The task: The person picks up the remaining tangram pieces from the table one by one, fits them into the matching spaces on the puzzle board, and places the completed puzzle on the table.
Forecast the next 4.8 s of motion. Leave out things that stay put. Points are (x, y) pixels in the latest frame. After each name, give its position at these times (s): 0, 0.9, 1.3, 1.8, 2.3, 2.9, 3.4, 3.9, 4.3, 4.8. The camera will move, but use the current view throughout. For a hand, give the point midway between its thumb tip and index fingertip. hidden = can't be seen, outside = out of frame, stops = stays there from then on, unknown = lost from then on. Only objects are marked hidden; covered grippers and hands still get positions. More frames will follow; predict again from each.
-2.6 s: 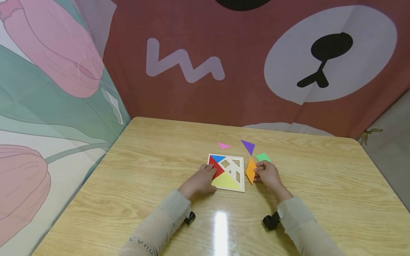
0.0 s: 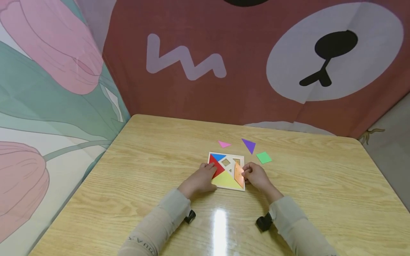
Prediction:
right hand: (245, 173) (244, 174) (244, 174) (250, 167) (259, 158) (264, 157) stops

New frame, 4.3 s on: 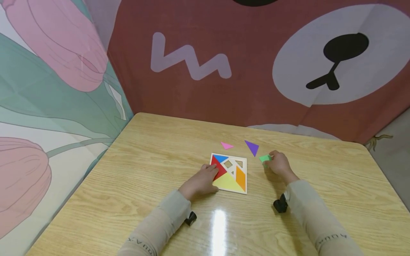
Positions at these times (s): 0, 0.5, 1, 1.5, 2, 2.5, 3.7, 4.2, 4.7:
green square tangram piece: (265, 159) (264, 158) (264, 159) (264, 159) (266, 159) (269, 159) (260, 160) (256, 160) (252, 161)
right hand: (269, 158) (269, 160) (268, 161) (268, 161) (270, 161) (274, 158) (266, 160) (263, 160) (258, 161)

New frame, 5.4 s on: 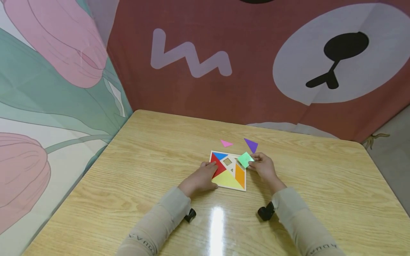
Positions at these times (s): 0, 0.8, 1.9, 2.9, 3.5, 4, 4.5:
green square tangram piece: (245, 160) (240, 161) (232, 161) (228, 161) stops
right hand: (252, 160) (246, 160) (237, 160) (233, 161) stops

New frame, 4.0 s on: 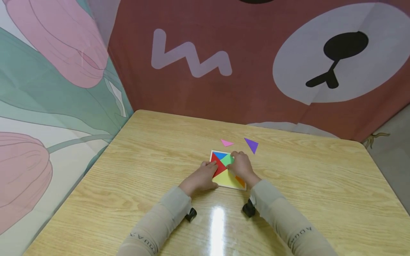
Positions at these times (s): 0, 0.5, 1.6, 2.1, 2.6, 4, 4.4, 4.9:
right hand: (231, 161) (231, 162) (230, 161) (231, 157) (232, 152) (227, 144) stops

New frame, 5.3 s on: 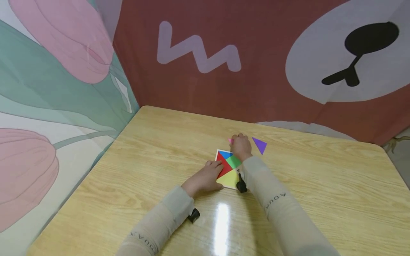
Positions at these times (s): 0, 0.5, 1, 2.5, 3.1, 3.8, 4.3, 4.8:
small pink triangle tangram piece: (231, 142) (234, 144) (237, 144) (238, 143) (238, 145) (239, 154) (239, 162) (239, 163)
right hand: (233, 144) (238, 144) (240, 146) (238, 143) (238, 146) (240, 151) (241, 155) (241, 157)

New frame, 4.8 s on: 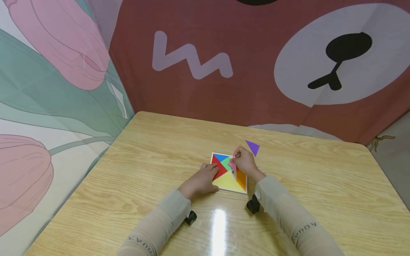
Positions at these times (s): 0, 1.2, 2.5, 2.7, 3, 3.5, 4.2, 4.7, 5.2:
right hand: (235, 159) (235, 164) (235, 167) (235, 167) (236, 168) (236, 169) (237, 171) (239, 167) (243, 162)

